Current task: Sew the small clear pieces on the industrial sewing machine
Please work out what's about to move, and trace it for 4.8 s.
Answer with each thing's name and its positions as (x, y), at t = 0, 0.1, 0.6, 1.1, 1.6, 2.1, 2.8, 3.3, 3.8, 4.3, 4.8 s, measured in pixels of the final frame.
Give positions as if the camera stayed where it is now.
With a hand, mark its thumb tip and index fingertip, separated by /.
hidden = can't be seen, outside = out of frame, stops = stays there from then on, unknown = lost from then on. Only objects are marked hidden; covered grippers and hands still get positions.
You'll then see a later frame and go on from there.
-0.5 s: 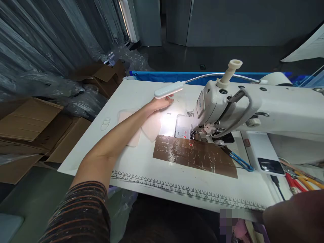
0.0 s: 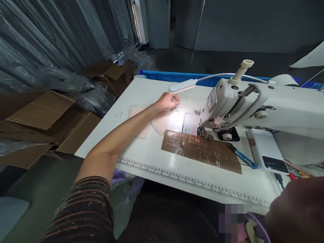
sheer translucent fabric piece: hidden hidden (139, 122) (159, 137) (197, 149) (196, 146) (189, 145) stops
left hand: (178, 104)/(178, 102) (173, 102)/(174, 97) (140, 112)/(141, 111) (164, 133)/(163, 136) (193, 145)/(190, 137) (192, 136)/(188, 134) (188, 137)/(184, 128) (185, 138)/(183, 129) (185, 139)/(183, 129) (186, 132)/(183, 127) (196, 142)/(195, 135)

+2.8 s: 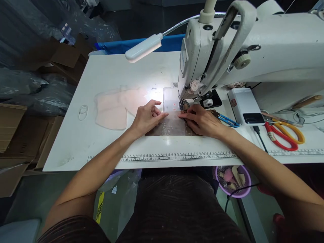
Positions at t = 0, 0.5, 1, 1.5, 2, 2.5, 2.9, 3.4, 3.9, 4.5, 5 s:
sheer translucent fabric piece: (173, 124) (172, 123) (172, 123) (171, 122) (174, 123) (174, 122) (174, 122) (174, 122) (175, 123) (176, 120) (175, 114)
left hand: (169, 116)/(164, 108) (167, 118)/(163, 109) (167, 118)/(163, 109) (167, 111)/(162, 107) (179, 119)/(178, 111) (177, 117)/(180, 108) (178, 119)/(180, 108) (179, 119)/(180, 109) (178, 120)/(177, 121) (176, 124)/(179, 120) (178, 126)/(177, 126)
right hand: (187, 122)/(178, 118) (190, 123)/(180, 120) (192, 124)/(181, 122) (191, 131)/(181, 129) (189, 125)/(180, 124) (188, 123)/(179, 120) (188, 123)/(180, 120) (188, 123)/(180, 120) (188, 124)/(180, 121) (188, 122)/(178, 117) (188, 123)/(179, 117)

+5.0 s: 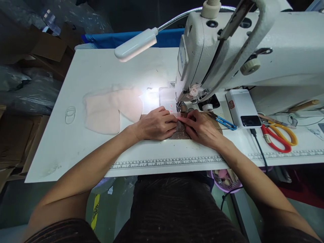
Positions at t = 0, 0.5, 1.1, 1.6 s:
sheer translucent fabric piece: (172, 116) (170, 109) (169, 107) (169, 104)
left hand: (175, 129)/(174, 129) (175, 124)/(176, 125) (176, 126)/(175, 126) (174, 128)/(177, 120)
right hand: (186, 126)/(176, 119) (192, 119)/(185, 114) (186, 125)/(177, 119) (185, 125)/(177, 119)

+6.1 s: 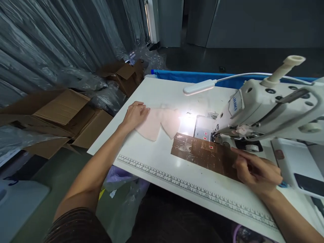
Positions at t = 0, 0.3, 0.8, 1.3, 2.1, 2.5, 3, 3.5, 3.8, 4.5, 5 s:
sheer translucent fabric piece: (149, 122) (149, 124) (150, 123) (180, 151) (193, 167) (207, 181) (203, 199) (212, 156) (214, 155) (202, 152) (201, 151)
sheer translucent fabric piece: hidden hidden hidden hidden (187, 146) (164, 126) (150, 121) stops
left hand: (149, 110)/(148, 110) (147, 111)/(148, 111) (147, 111)/(150, 110) (184, 145)/(183, 146) (193, 157)/(188, 151) (167, 114)/(165, 118) (186, 149)/(190, 132) (199, 154)/(202, 144) (202, 149)/(202, 141) (201, 152)/(199, 138) (199, 147)/(197, 134)
right hand: (240, 156)/(232, 149) (234, 156)/(225, 151) (231, 160)/(223, 153) (213, 174)/(211, 152) (205, 173)/(199, 172) (213, 173)/(202, 171) (203, 175)/(210, 184) (225, 163)/(225, 163) (224, 148)/(232, 154) (217, 156)/(209, 149) (216, 158)/(208, 148)

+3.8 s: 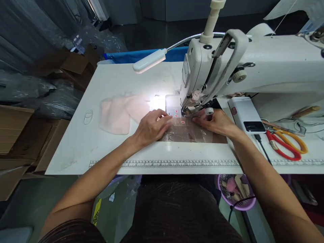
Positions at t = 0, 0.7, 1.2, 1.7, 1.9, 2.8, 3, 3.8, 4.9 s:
sheer translucent fabric piece: (185, 130) (175, 130) (174, 129) (173, 130) (174, 129) (173, 130) (173, 130) (176, 129) (176, 127)
left hand: (173, 127)/(172, 120) (173, 131)/(170, 118) (171, 126)/(167, 115) (168, 125)/(164, 112) (168, 125)/(164, 112) (169, 124)/(165, 113) (169, 124)/(165, 113) (181, 127)/(180, 121) (179, 124)/(183, 116)
right hand: (193, 120)/(200, 123) (187, 130)/(180, 125) (188, 131)/(179, 124) (187, 132)/(179, 126) (188, 132)/(179, 127) (193, 136)/(182, 134) (192, 139)/(182, 137) (191, 135)/(181, 132) (189, 131)/(179, 126)

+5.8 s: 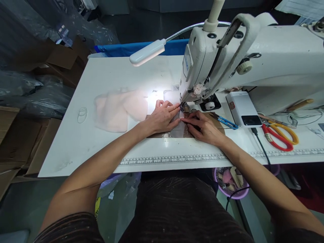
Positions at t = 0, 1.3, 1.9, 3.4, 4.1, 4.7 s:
left hand: (180, 120)/(183, 112) (176, 113)/(176, 110) (176, 133)/(176, 132) (177, 135)/(177, 134) (179, 119)/(181, 111) (179, 121)/(181, 112)

